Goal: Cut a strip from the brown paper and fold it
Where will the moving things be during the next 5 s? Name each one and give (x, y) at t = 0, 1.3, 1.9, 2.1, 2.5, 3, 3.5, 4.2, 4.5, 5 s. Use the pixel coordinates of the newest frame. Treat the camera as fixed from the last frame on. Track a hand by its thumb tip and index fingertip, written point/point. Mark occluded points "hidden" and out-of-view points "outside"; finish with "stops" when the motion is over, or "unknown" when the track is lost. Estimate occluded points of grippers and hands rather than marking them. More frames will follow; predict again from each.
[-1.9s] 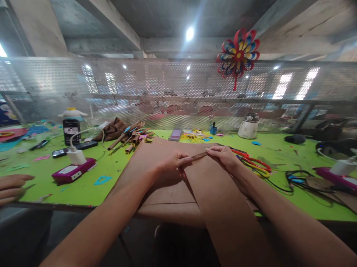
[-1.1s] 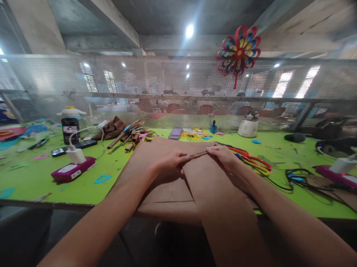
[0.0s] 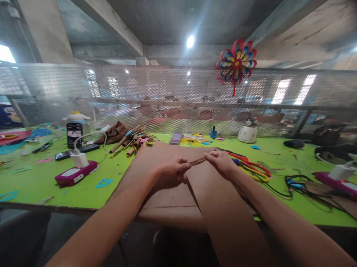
brown paper strip: (223, 210) (221, 208) (186, 218) (191, 218) (192, 220) (193, 219) (194, 213) (195, 209) (195, 206) (193, 198)
left hand: (193, 167)/(187, 170) (190, 155)/(191, 161) (189, 170)/(188, 171) (189, 170)/(190, 172) (192, 172)/(192, 174) (191, 171)/(191, 173) (191, 173)/(190, 174) (194, 177)/(191, 175) (193, 177)/(193, 176) (191, 174)/(189, 175)
right hand: (204, 155)/(207, 161) (203, 165)/(200, 168) (198, 171)/(199, 176) (199, 172)/(197, 175) (197, 173)/(195, 174) (196, 172)/(195, 174) (196, 173)/(195, 175) (197, 175)/(199, 179) (197, 175)/(197, 179) (199, 173)/(197, 177)

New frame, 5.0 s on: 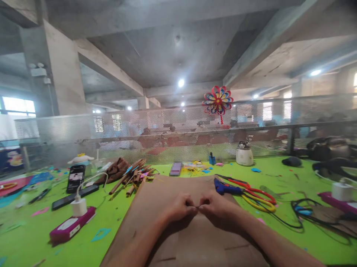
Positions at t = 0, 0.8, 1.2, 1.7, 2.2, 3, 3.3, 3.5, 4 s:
brown paper strip: (201, 243) (202, 250) (206, 264) outside outside outside outside outside outside
left hand: (195, 211)/(194, 212) (193, 210)/(195, 211) (190, 211)/(193, 213) (187, 210)/(189, 213) (186, 211)/(185, 214) (186, 211)/(187, 213) (187, 213)/(187, 215) (185, 210)/(186, 211) (188, 205)/(186, 208)
right hand: (204, 210)/(202, 214) (203, 209)/(202, 212) (206, 209)/(205, 213) (208, 210)/(208, 214) (208, 213)/(211, 214) (210, 212)/(213, 215) (210, 213)/(212, 216) (210, 213)/(211, 213) (207, 205)/(209, 208)

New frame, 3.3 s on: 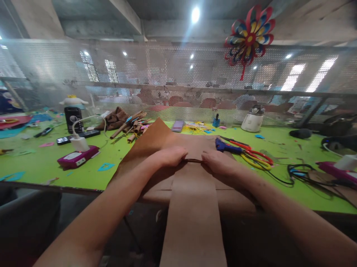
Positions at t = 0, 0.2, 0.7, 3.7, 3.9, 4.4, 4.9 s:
brown paper strip: (194, 209) (190, 209) (193, 206) (206, 201) (207, 199) (206, 197) (210, 199)
right hand: (204, 163)/(206, 166) (204, 163)/(205, 164) (203, 157)/(204, 159) (198, 151)/(201, 154) (199, 151)/(202, 153) (200, 147)/(202, 151) (202, 148)/(203, 152)

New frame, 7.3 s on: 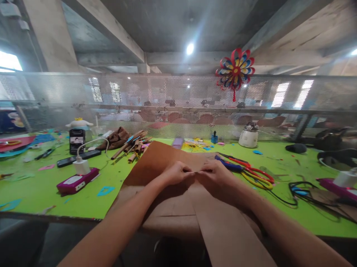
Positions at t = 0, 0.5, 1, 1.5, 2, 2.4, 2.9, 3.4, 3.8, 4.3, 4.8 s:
brown paper strip: (222, 219) (216, 221) (224, 256) (221, 252) (216, 249) (214, 246) (214, 238) (214, 234) (216, 235) (211, 231) (215, 225)
left hand: (196, 175)/(191, 180) (193, 180)/(191, 183) (194, 179)/(192, 179) (195, 181)/(193, 184) (200, 181)/(197, 182) (194, 180)/(191, 181) (191, 180)/(187, 181) (192, 175)/(188, 179) (191, 176)/(187, 178) (191, 171)/(188, 172) (196, 175)/(196, 176)
right hand: (200, 175)/(205, 183) (201, 180)/(205, 186) (205, 180)/(212, 185) (205, 186)/(205, 186) unknown

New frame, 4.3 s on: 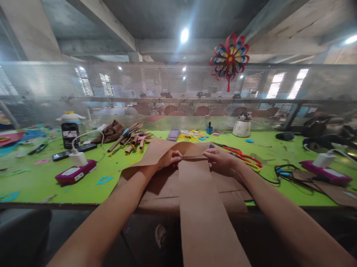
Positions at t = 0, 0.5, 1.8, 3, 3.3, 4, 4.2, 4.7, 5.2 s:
brown paper strip: (203, 209) (206, 203) (222, 139) (198, 223) (220, 223) (208, 224) (207, 223) (203, 209) (197, 206)
left hand: (185, 159)/(182, 160) (190, 162)/(190, 163) (181, 150)/(181, 157) (186, 166)/(187, 166) (185, 166)/(186, 167) (175, 167)/(180, 168) (174, 167)/(181, 167) (189, 156)/(182, 164) (190, 157)/(184, 164)
right hand: (204, 153)/(206, 159) (199, 165)/(193, 160) unknown

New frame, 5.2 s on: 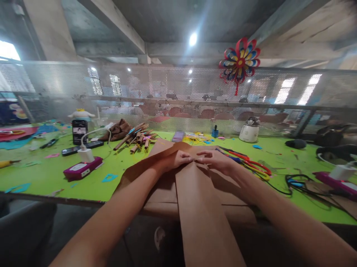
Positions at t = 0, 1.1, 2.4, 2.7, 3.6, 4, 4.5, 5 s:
brown paper strip: (202, 211) (210, 212) (211, 208) (210, 205) (225, 198) (214, 202) (209, 208) (211, 226)
left hand: (195, 160)/(189, 166) (196, 165)/(195, 170) (192, 165)/(183, 169) (190, 162)/(182, 166) (190, 159)/(188, 161) (197, 169)/(201, 167) (201, 169)/(201, 172) unknown
right hand: (199, 161)/(196, 156) (201, 160)/(202, 163) (204, 156)/(204, 160) (206, 155)/(205, 160) (208, 152)/(202, 151) (203, 164)/(197, 162) (200, 162)/(201, 163) (200, 169)/(203, 170)

